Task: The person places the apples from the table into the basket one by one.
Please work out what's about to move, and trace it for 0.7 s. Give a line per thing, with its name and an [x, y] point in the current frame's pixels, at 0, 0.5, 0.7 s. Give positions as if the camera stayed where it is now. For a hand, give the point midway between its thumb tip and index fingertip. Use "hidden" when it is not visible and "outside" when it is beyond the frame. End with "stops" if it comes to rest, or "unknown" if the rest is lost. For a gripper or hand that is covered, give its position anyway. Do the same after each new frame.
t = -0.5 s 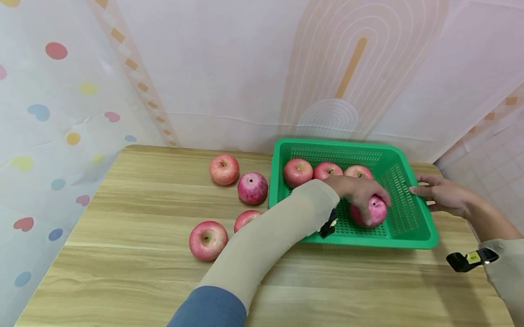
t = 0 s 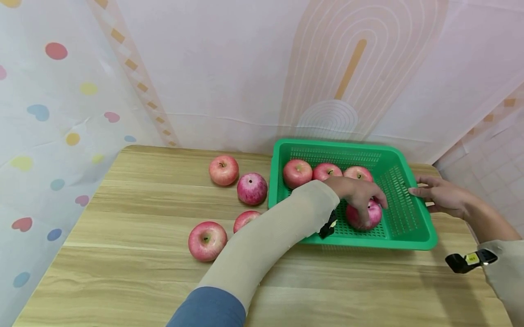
left hand: [364, 216] [373, 210] [375, 208]

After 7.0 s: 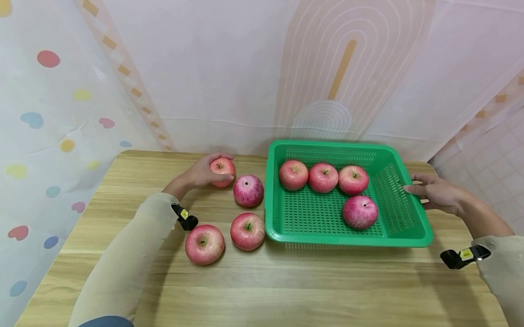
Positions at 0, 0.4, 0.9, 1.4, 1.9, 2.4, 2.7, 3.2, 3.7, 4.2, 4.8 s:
small peach-red apple: [221, 173] [221, 171] [219, 169] [214, 164] [211, 161] [212, 161] [213, 160] [221, 162] [229, 163] [239, 162] [259, 158]
left hand: [221, 168] [221, 165] [218, 162] [214, 157] [213, 156] [213, 155] [215, 155] [223, 158] [232, 160] [243, 159] [263, 157]

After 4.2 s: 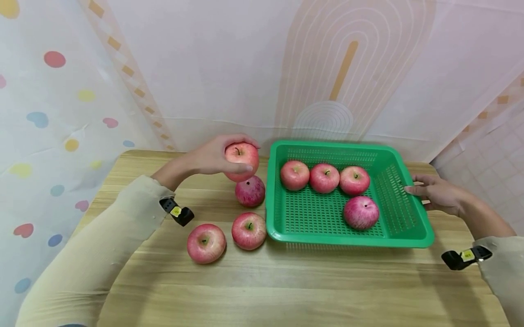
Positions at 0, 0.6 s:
small peach-red apple: [241, 162] [261, 158]
left hand: [245, 159] [264, 157]

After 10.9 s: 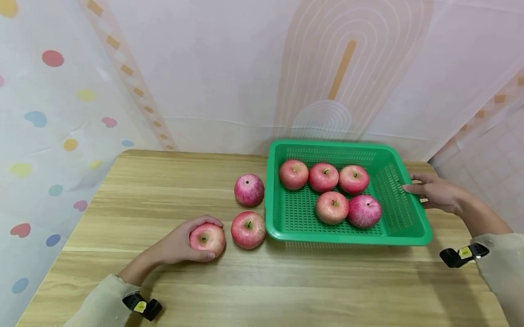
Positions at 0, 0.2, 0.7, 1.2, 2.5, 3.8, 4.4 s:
large pink-red apple: [207, 241] [207, 241] [203, 239] [201, 232] [207, 202] [241, 179] [268, 166]
left hand: [208, 239] [208, 239] [204, 236] [202, 230] [209, 201] [244, 178] [269, 167]

